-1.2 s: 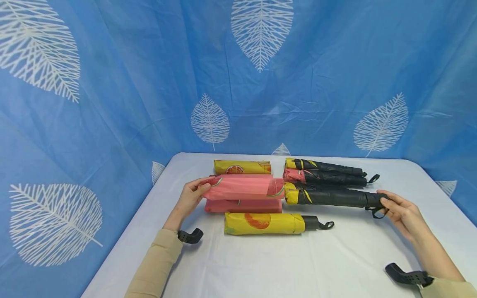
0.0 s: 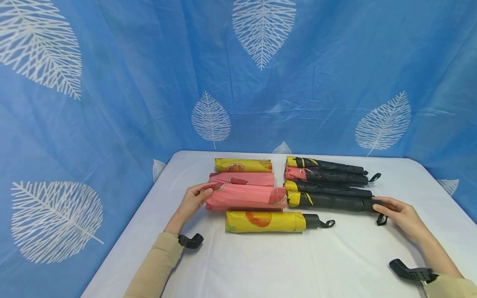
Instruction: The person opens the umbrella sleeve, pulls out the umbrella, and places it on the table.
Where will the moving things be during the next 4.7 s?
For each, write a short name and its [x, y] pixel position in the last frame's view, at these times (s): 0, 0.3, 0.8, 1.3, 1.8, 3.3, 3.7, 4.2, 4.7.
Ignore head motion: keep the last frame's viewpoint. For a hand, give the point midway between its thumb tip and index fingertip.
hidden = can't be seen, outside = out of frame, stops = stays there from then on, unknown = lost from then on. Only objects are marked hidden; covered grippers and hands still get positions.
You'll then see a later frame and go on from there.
pink umbrella sleeve: [246, 196] [246, 197] [243, 198] [240, 199] [242, 200] [248, 217] [247, 228] stops
yellow fruit-print umbrella sleeve: [265, 222] [265, 222] [265, 222] [265, 222] [265, 222] [268, 237] stops
black folded umbrella with yellow tip: [312, 221] [312, 221] [312, 221] [312, 221] [311, 221] [319, 235] stops
left hand: [214, 187] [215, 188] [210, 190] [206, 192] [207, 192] [220, 203] [229, 213] [237, 231] [240, 236]
right hand: [376, 203] [378, 202] [346, 198] [316, 214] [310, 222] [315, 235] [315, 233] stops

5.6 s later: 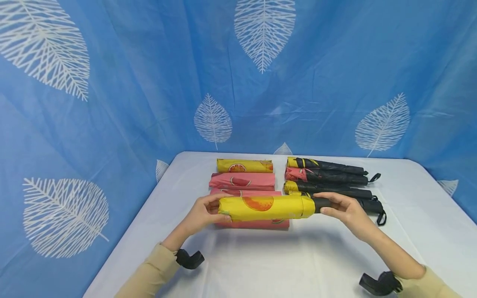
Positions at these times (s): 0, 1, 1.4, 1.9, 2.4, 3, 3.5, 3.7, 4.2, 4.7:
yellow fruit-print umbrella sleeve: [266, 207] [267, 202] [263, 201] [262, 201] [256, 206] [253, 207] [246, 210] [245, 210] [245, 217] [247, 228]
black folded umbrella with yellow tip: [321, 204] [323, 201] [321, 199] [324, 200] [323, 204] [331, 205] [341, 209] [345, 211] stops
left hand: [233, 209] [240, 199] [235, 199] [229, 202] [223, 207] [219, 209] [211, 208] [210, 208] [211, 215] [216, 223]
right hand: [320, 202] [325, 198] [334, 196] [346, 197] [355, 199] [371, 201] [391, 203] [396, 206] [400, 208] [397, 210]

